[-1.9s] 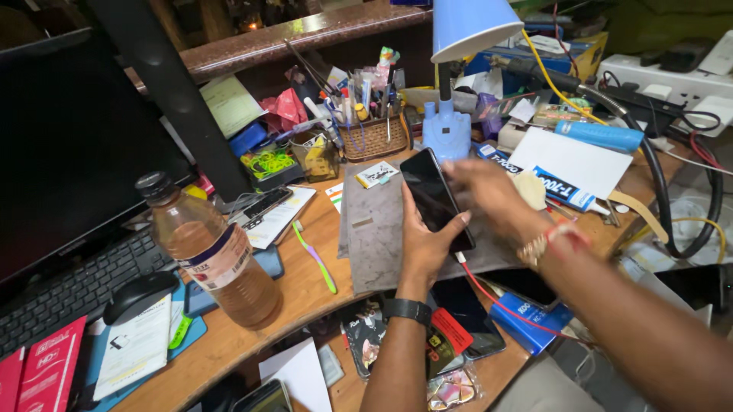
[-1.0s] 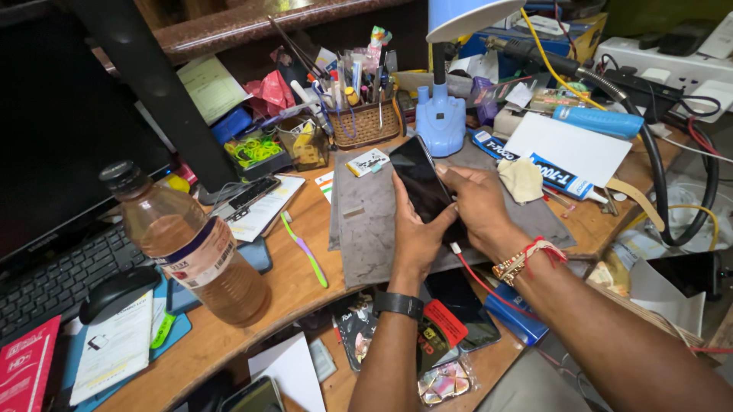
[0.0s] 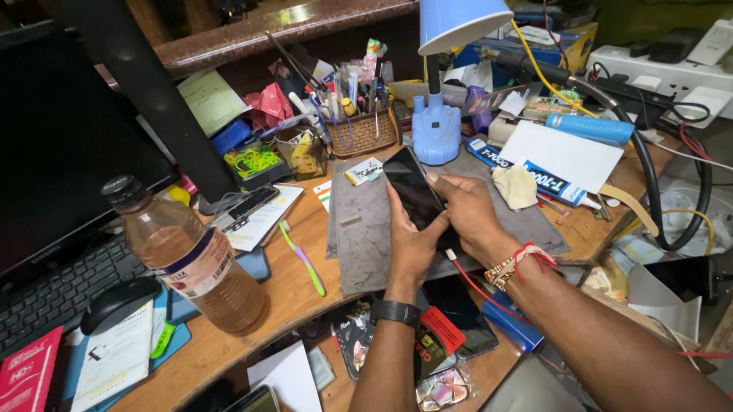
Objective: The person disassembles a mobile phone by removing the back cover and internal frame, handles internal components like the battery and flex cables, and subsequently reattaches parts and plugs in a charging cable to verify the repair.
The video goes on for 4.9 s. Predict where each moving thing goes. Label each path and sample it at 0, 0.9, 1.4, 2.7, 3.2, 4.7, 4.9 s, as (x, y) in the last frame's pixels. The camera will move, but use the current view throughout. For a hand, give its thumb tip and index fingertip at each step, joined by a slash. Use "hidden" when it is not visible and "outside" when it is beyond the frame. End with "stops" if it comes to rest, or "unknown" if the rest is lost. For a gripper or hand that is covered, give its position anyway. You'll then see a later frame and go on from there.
black smartphone: (418, 196) (418, 196) (418, 196) (418, 197) (419, 195) (411, 228) (412, 228)
red charging cable: (490, 300) (490, 300) (490, 302) (489, 303) (488, 301) (509, 331) (506, 328)
left hand: (449, 215)/(391, 179) (449, 213)/(391, 177) (450, 216)/(392, 179) (450, 216)/(392, 180) (450, 215)/(394, 177) (353, 203)/(414, 199) (353, 204)/(416, 201)
right hand: (431, 179)/(418, 187) (431, 179)/(417, 188) (432, 180)/(418, 188) (432, 180)/(418, 189) (433, 178)/(420, 185) (434, 238)/(430, 237) (433, 239)/(431, 239)

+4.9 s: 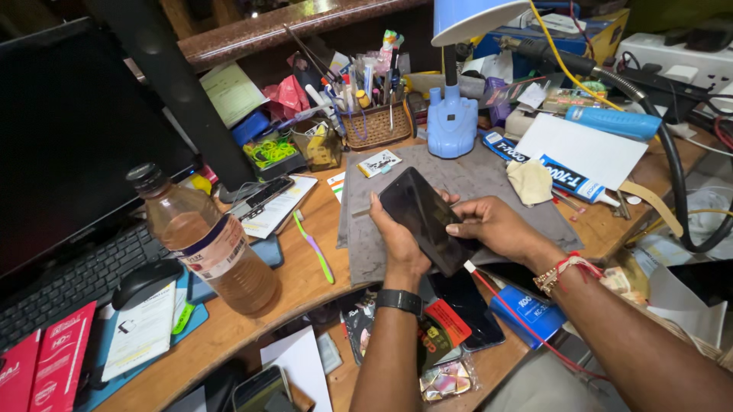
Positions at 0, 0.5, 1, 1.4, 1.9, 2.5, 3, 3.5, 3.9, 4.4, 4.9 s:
black smartphone: (428, 221) (416, 210) (402, 208) (403, 211) (404, 211) (400, 217) hidden hidden hidden (731, 264) (666, 280)
red charging cable: (522, 325) (521, 275) (510, 264) (510, 264) (524, 274) (509, 277) (605, 309) (626, 310) outside outside outside
left hand: (370, 194)/(433, 193) (352, 198)/(412, 179) (346, 199)/(388, 180) (345, 200)/(391, 185) (344, 201)/(391, 185) (337, 208)/(391, 190) (381, 246)/(443, 234) (480, 232)/(587, 238) (635, 234)/outside (667, 225)/outside (518, 225)/(694, 239)
right hand: (450, 232)/(447, 233) (477, 194)/(464, 204) (463, 213)/(458, 200) (458, 229)/(464, 225) (453, 245)/(465, 236) (473, 215)/(474, 220) (369, 268)/(361, 270) (549, 321)/(540, 323) outside outside (719, 392)/(713, 400)

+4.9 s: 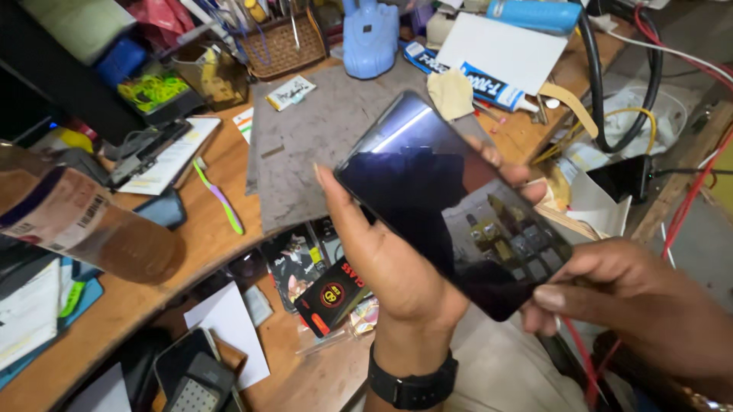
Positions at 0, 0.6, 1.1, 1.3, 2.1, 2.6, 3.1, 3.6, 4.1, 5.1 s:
black smartphone: (451, 206) (383, 230) (384, 242) (382, 242) (384, 230) (383, 232) (383, 233) (395, 234) (361, 230) (383, 228)
red charging cable: (582, 353) (482, 341) (469, 340) (468, 341) (452, 341) (449, 344) (446, 342) (455, 342) (439, 348) (447, 347)
left hand: (316, 172)/(465, 157) (290, 202)/(385, 185) (289, 213)/(380, 197) (291, 213)/(380, 199) (316, 210)/(399, 193) (317, 210)/(400, 197) (318, 213)/(403, 200) (326, 213)/(411, 200) (300, 216)/(383, 195) (326, 215)/(403, 196)
right hand: (546, 294)/(543, 302) (453, 296)/(447, 306) (442, 287)/(418, 283) (441, 286)/(421, 293) (434, 281)/(417, 294) (432, 287)/(411, 290) (429, 288)/(411, 284) (432, 291)/(421, 279) (439, 284)/(446, 292) (440, 300)/(432, 293)

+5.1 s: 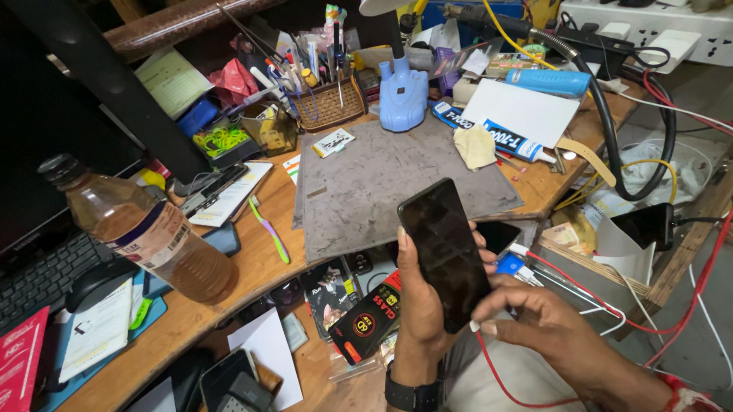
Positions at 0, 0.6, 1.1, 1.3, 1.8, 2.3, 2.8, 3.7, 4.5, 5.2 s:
black smartphone: (447, 254) (432, 260) (434, 259) (437, 260) (439, 258) (440, 261) (438, 260) (523, 237) (571, 248) (541, 241)
red charging cable: (502, 385) (500, 378) (504, 378) (505, 379) (507, 381) (508, 382) (513, 381) (539, 379) (558, 368) (553, 390)
left hand: (393, 235)/(468, 225) (371, 237)/(447, 225) (372, 234)/(449, 224) (374, 235)/(450, 225) (378, 233)/(453, 227) (381, 234)/(453, 230) (375, 238)/(450, 229) (515, 255)/(481, 227) (548, 269)/(521, 256) (519, 257)/(472, 222)
right hand: (497, 334)/(489, 326) (490, 286)/(485, 286) (470, 319)/(449, 289) (471, 321)/(459, 296) (473, 322)/(460, 292) (474, 322)/(461, 294) (478, 322)/(462, 292) (524, 275)/(514, 258) (540, 275)/(540, 252) (545, 275)/(538, 249)

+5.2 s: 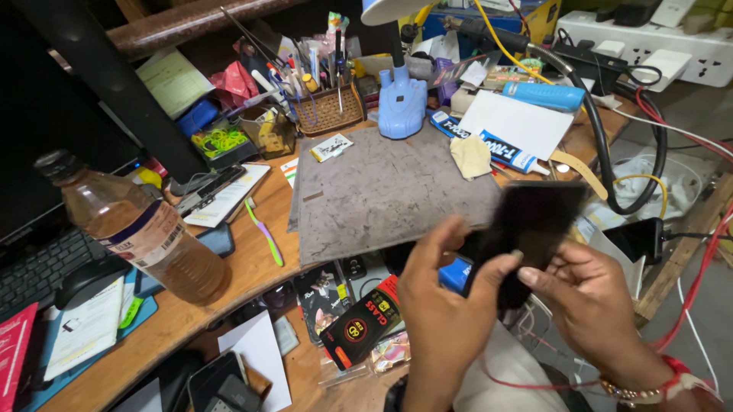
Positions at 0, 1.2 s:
black smartphone: (527, 240) (473, 274)
red charging cable: (538, 387) (555, 397)
left hand: (506, 256)/(459, 221) (481, 271)/(443, 220)
right hand: (530, 274)/(523, 248) (489, 328)/(470, 261)

